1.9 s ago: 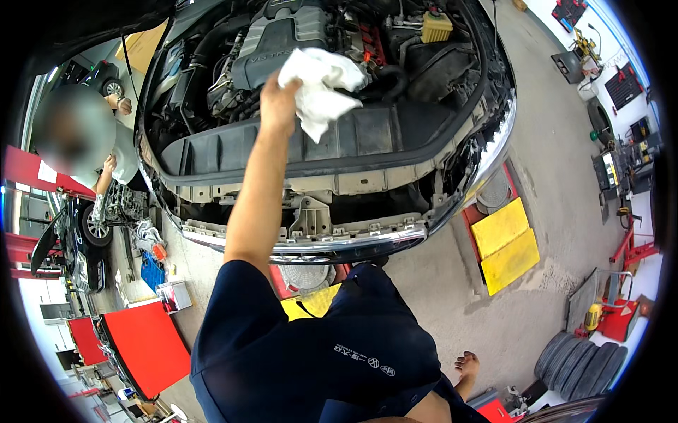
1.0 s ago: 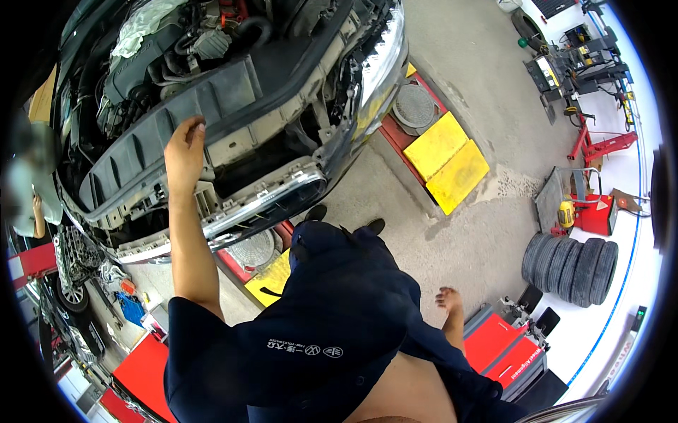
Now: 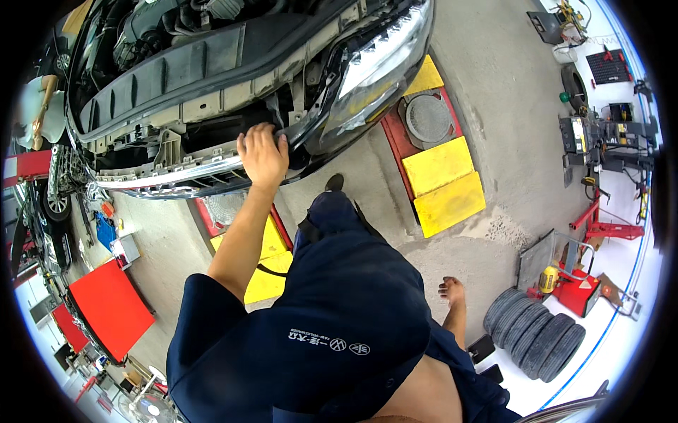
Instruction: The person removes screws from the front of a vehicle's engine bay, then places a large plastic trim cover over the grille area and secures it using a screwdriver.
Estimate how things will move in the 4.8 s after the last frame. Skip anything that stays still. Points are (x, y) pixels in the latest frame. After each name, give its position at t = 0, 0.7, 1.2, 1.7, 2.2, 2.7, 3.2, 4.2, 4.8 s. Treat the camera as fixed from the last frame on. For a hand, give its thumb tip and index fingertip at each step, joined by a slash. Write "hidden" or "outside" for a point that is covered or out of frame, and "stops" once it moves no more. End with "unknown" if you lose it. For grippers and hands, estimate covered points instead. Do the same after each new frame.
small metal screw: hidden hidden hidden hidden (125, 138) (122, 125) (119, 111) (182, 196) (309, 117)
left hand: (281, 137)/(272, 126) (249, 233)/(237, 225) (210, 267)/(208, 262) (150, 170)/(149, 163) (153, 178)/(154, 170) (126, 116)/(121, 115) (117, 107)/(121, 109) (173, 186)/(179, 193) (170, 188)/(179, 196)
right hand: (447, 279)/(442, 279) (319, 124)/(313, 119) (208, 73)/(210, 70) (217, 76)/(220, 76) (214, 87)/(212, 82) (152, 103)/(149, 111) (154, 99)/(154, 98) (172, 203)/(179, 189) (309, 119)/(317, 110)

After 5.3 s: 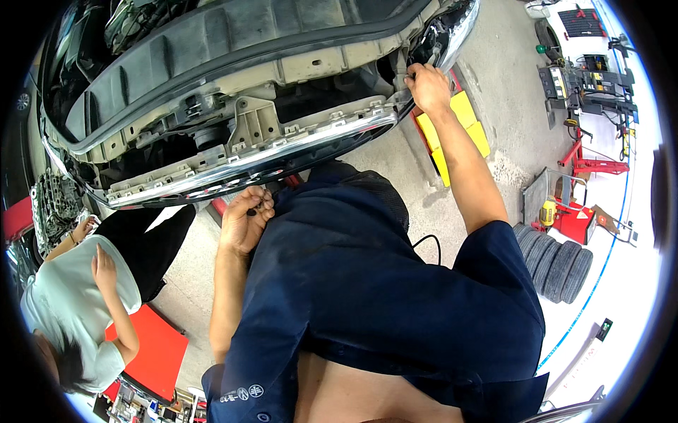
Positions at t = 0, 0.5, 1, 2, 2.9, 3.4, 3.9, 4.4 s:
small metal screw: hidden hidden hidden hidden (260, 180) (262, 188) (264, 197) (257, 203)
small metal screw: (251, 213) hidden hidden hidden (264, 189) (273, 216) hidden hidden
left hand: (256, 196)/(260, 191) (264, 184)/(273, 187) (260, 156)/(280, 170) (268, 155)/(284, 169) (256, 184)/(268, 167) (263, 204)/(284, 185) (255, 197)/(267, 204) (249, 199)/(260, 211)
right hand: (408, 80)/(411, 74) (410, 78)/(416, 77) (410, 79)/(419, 80) (412, 80)/(421, 78) (317, 130)/(316, 123) (275, 213)/(255, 204) (266, 209)/(259, 192) (260, 204)/(257, 195)

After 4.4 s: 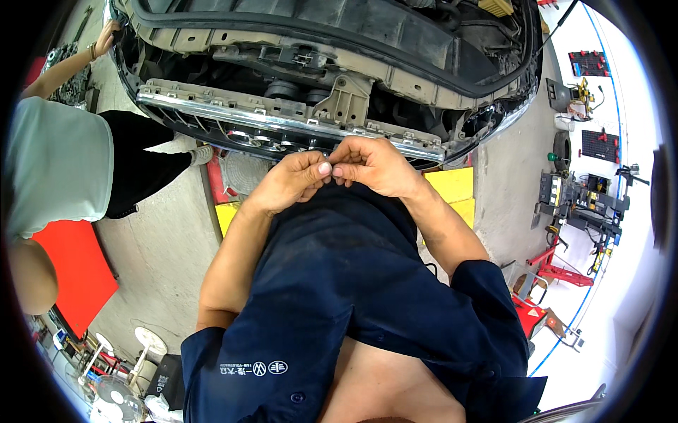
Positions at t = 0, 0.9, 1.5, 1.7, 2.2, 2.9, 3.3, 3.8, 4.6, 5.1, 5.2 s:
small metal screw: (329, 169) (341, 79) (342, 79) (342, 79) (342, 81) (342, 82) (342, 82) hidden hidden hidden hidden
small metal screw: hidden hidden hidden hidden hidden hidden hidden (165, 227) (146, 63) hidden hidden
left hand: (326, 161)/(325, 178) (301, 184)/(306, 174) (313, 145)/(320, 163) (313, 126)/(322, 147) (314, 131)/(319, 157) (309, 143)/(312, 149) (285, 190)/(299, 193) (156, 230)/(184, 232) (175, 99)/(140, 94) (176, 102)/(151, 84) (168, 103)/(147, 87)
right hand: (332, 171)/(330, 162) (346, 81)/(350, 79) (348, 81)/(350, 77) (349, 83)/(351, 78) (344, 86)/(351, 83) (368, 73)/(377, 81) (291, 192)/(273, 187) (166, 222)/(162, 213) (149, 61)/(149, 57) (159, 57)/(157, 53) (156, 57)/(155, 52)

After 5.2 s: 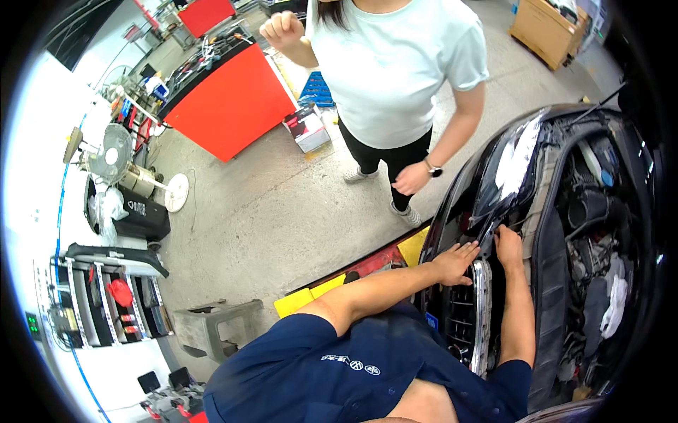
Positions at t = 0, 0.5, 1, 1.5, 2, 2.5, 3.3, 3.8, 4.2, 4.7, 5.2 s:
blue and black screwdriver: hidden hidden hidden hidden hidden hidden hidden hidden hidden (218, 86) (234, 124)
left hand: (468, 280)/(475, 245) (315, 287)/(305, 283) (297, 299)/(290, 299) (276, 276)/(272, 272) (279, 278)/(273, 274) (276, 282)/(273, 277) (275, 283)/(270, 281) (274, 282)/(272, 277) (281, 278)/(277, 275) (236, 171)/(227, 157) (241, 118)/(254, 108)
right hand: (496, 234)/(500, 232) (494, 237)/(498, 236) (501, 239)/(505, 236) (497, 233)/(498, 232) (493, 235)/(496, 233) (493, 233)/(497, 233) (500, 235)/(503, 230) (492, 235)/(497, 232) (498, 236)/(502, 235) (492, 242)/(493, 236) (471, 310)/(475, 306)

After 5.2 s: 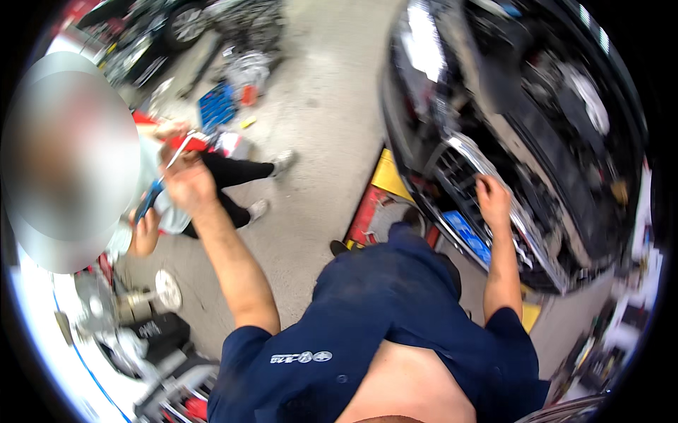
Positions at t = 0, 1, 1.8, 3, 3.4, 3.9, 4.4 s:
blue and black screwdriver: (159, 185) (462, 71) (459, 81) (460, 85) (460, 88) (458, 77) (457, 68)
left hand: (160, 173)/(165, 156) (456, 97)/(446, 100) (453, 101)/(435, 98) (455, 101)/(437, 96) (455, 103)/(439, 100) (451, 105)/(434, 104) (449, 106)/(434, 105)
right hand: (478, 181)/(478, 175) (467, 65)/(468, 54) (461, 65)/(474, 59) (471, 72)/(472, 69) stops

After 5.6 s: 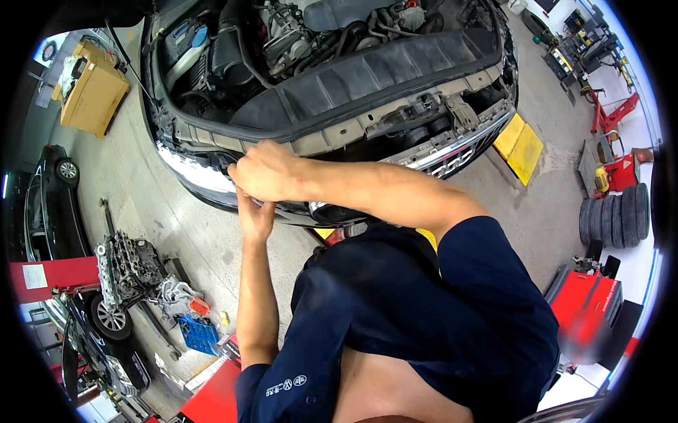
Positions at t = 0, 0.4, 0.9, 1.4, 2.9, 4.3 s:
blue and black screwdriver: hidden hidden hidden (431, 87) (472, 77) (459, 68)
left hand: (271, 173)/(266, 162) (249, 158)/(241, 150) (257, 162)/(252, 153) (442, 72)/(433, 63) (496, 87)/(484, 67) (470, 66)/(474, 55)
right hand: (246, 180)/(248, 172) (220, 185)/(226, 172) (230, 178)/(237, 163) (466, 121)/(464, 108) (456, 96)/(459, 98) (453, 81)/(450, 73)

